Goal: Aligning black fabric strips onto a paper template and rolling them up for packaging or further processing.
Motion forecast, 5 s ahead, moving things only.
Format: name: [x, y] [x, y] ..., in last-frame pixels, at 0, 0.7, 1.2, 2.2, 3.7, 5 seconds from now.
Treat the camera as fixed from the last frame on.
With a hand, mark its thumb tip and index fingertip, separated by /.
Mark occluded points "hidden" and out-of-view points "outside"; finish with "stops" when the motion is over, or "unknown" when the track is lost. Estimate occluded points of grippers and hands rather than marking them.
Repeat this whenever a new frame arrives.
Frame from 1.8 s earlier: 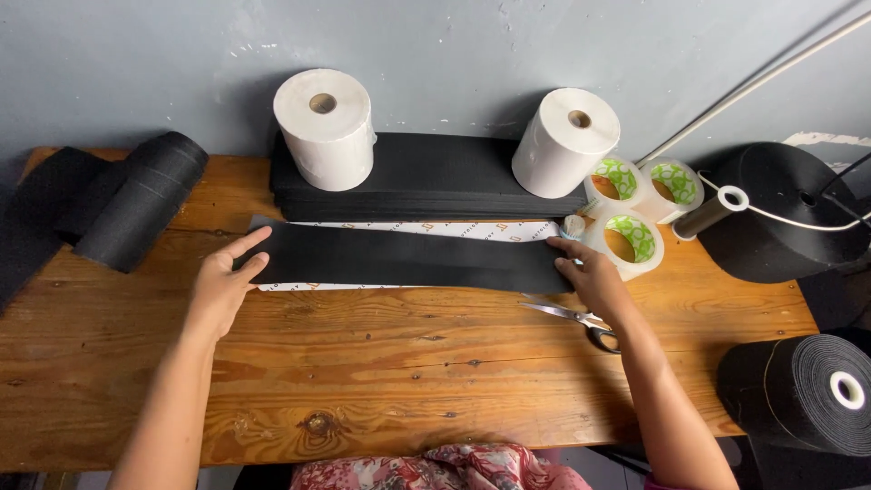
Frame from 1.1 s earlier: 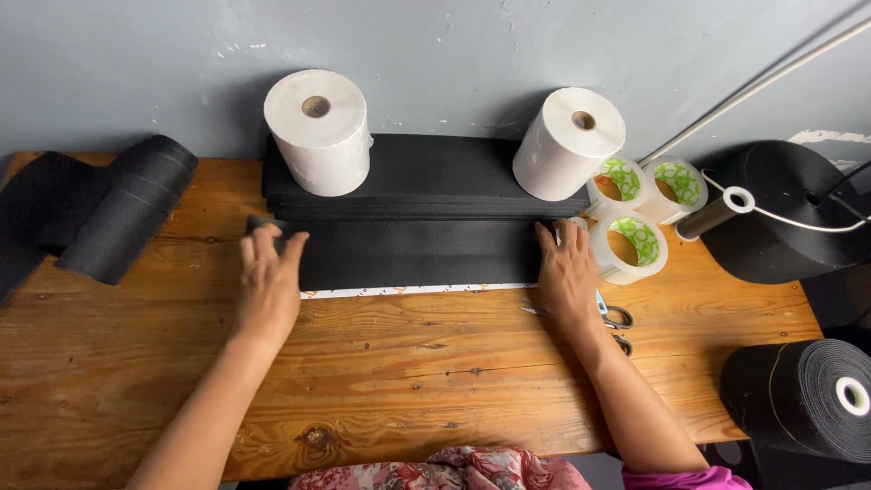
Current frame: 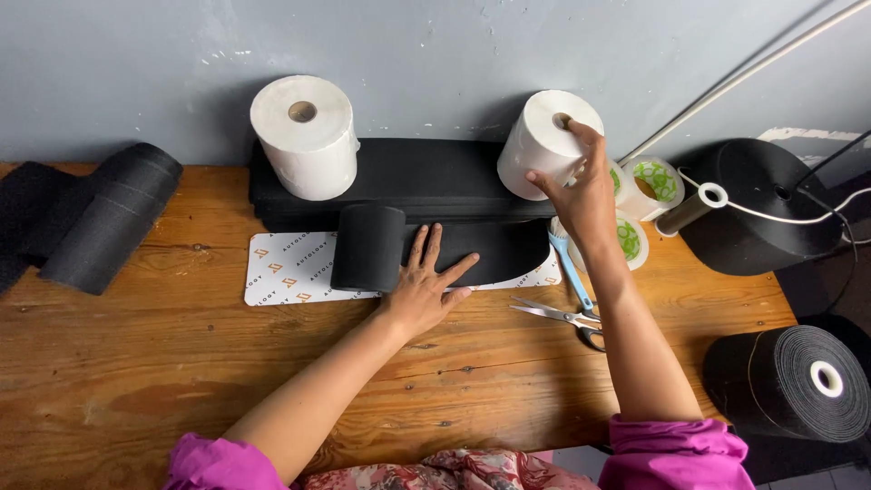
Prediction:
black fabric strip: [429, 253] [427, 249] [427, 250] [433, 252] [391, 253] [377, 249]
white label roll: [548, 144] [546, 268] [520, 323] [504, 373] [504, 316] [504, 316]
white label roll: [305, 136] [305, 136] [305, 136] [305, 136] [291, 146] [264, 302]
left hand: [468, 289]/[475, 257] [468, 290]/[475, 258] [460, 282]/[472, 252] [461, 284]/[469, 249] [466, 278]/[465, 256] [464, 267]/[453, 241]
right hand: [522, 170]/[575, 119] [545, 320]/[569, 265] [525, 378]/[535, 333] [518, 433]/[516, 377] [298, 180]/[287, 128] [365, 274]/[362, 230]

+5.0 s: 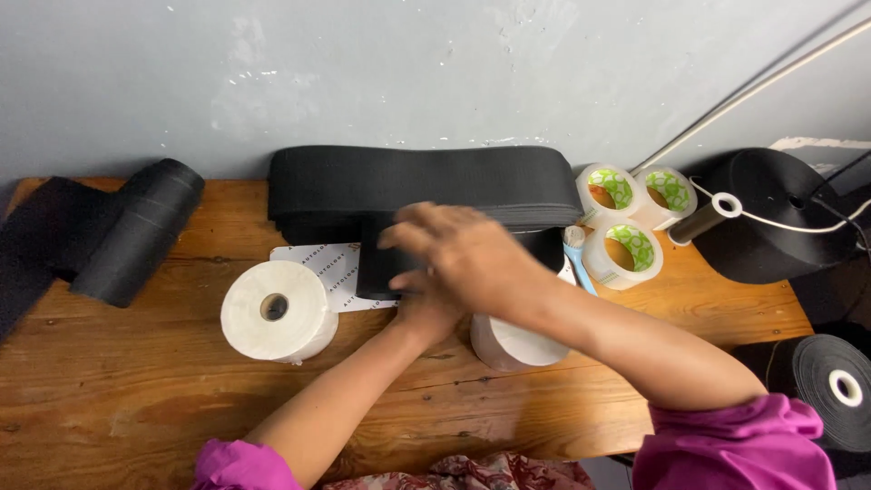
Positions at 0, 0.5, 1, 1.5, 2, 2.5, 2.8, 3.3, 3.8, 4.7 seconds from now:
black fabric strip: [395, 259] [458, 256] [452, 250] [445, 273] [507, 141] [543, 172] [533, 177] [530, 176] [448, 151] [421, 148]
left hand: [481, 276]/[470, 251] [492, 294]/[494, 244] [404, 248]/[444, 227] [325, 243]/[324, 197] [207, 93]/[189, 90] [466, 213]/[479, 132] [506, 217]/[587, 181] [501, 236]/[550, 212] [388, 155]/[353, 143] [277, 106]/[291, 97]
right hand: [391, 286]/[389, 243] [537, 270]/[539, 254] [555, 266]/[544, 259] [568, 258]/[555, 261] [624, 172]/[618, 149] [569, 192]/[563, 180] [564, 185]/[547, 166] [560, 187]/[544, 168] [564, 189]/[549, 167] [570, 180]/[557, 166]

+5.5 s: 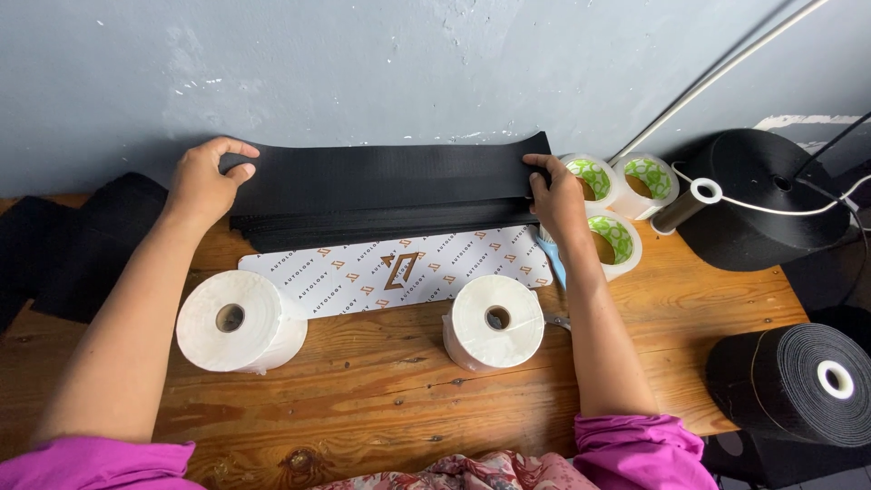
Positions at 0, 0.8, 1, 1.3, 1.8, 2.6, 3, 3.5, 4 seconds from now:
black fabric strip: [395, 173] [376, 154] [367, 144] [368, 119] [356, 125] [368, 167] [372, 163] [386, 167] [393, 175]
left hand: [245, 170]/[251, 155] [224, 131]/[217, 116] [203, 121]/[206, 107] [183, 56]/[186, 47] [115, 114]/[174, 90] [209, 151]/[197, 114] [214, 152]/[206, 126] [237, 171]/[241, 154] [250, 186]/[251, 168]
right hand: [537, 179]/[527, 163] [537, 168]/[541, 164] [542, 162]/[553, 178] [557, 166]/[561, 182] [560, 166]/[548, 164] [541, 175]/[536, 170] [543, 162]/[551, 161] [543, 165]/[540, 146] [540, 166]/[541, 141]

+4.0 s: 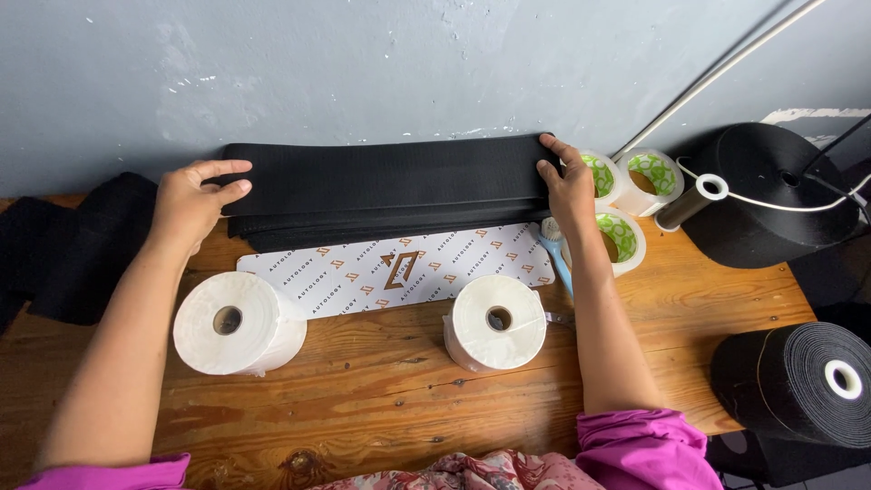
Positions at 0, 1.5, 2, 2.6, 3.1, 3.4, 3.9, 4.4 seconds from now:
left hand: [247, 185]/[248, 167] [448, 220]/[454, 179] [456, 214]/[457, 183] stops
right hand: [541, 162]/[543, 137] [538, 166]/[538, 140] [541, 163]/[541, 137] [550, 166]/[550, 152] [552, 168]/[548, 155] [550, 167]/[549, 154] [515, 167]/[543, 154] [533, 170]/[545, 158]

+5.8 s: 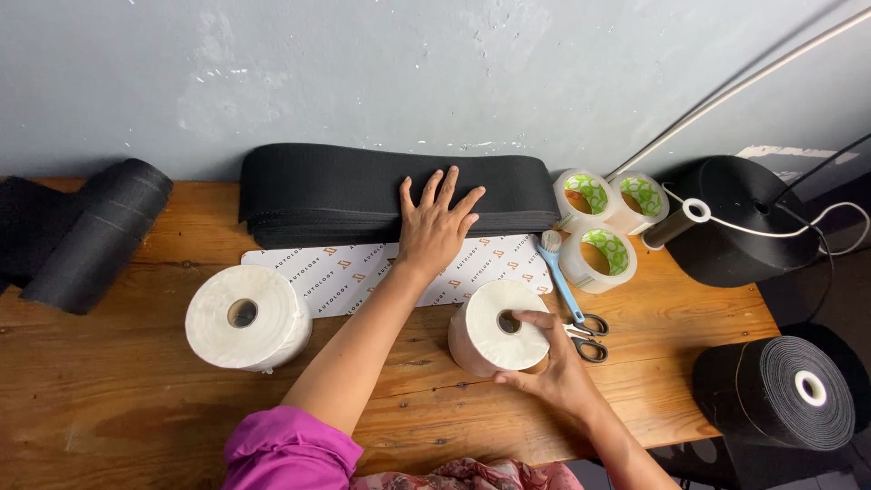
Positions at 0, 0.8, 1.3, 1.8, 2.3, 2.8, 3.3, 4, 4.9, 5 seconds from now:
white label roll: [499, 329] [567, 165] [538, 161] stops
left hand: [475, 213]/[482, 189] [476, 213]/[480, 191] [474, 213]/[479, 189] [534, 313]/[538, 248] [216, 211]/[207, 183] [236, 361]/[205, 245] [238, 196]/[223, 190] [259, 191]/[232, 184] stops
right hand: [500, 382]/[519, 313] [545, 184]/[603, 150] [507, 177]/[566, 142] [514, 183]/[574, 136] [350, 238]/[345, 181] [323, 242]/[318, 195] [326, 237]/[317, 195] [337, 237]/[321, 198] [516, 208]/[576, 154] [510, 202]/[571, 159]

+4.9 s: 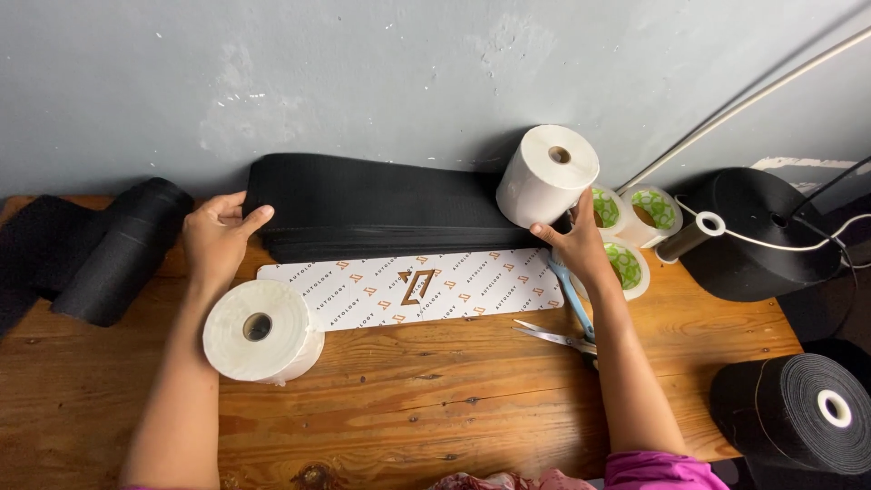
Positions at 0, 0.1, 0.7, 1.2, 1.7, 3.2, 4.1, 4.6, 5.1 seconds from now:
right hand: [523, 224]/[584, 170] [517, 217]/[578, 174] [517, 205]/[582, 175] [517, 207]/[584, 170] [516, 208]/[582, 175] [575, 219]/[580, 212] [579, 217]/[587, 207] [565, 218]/[582, 209] [558, 220]/[577, 210]

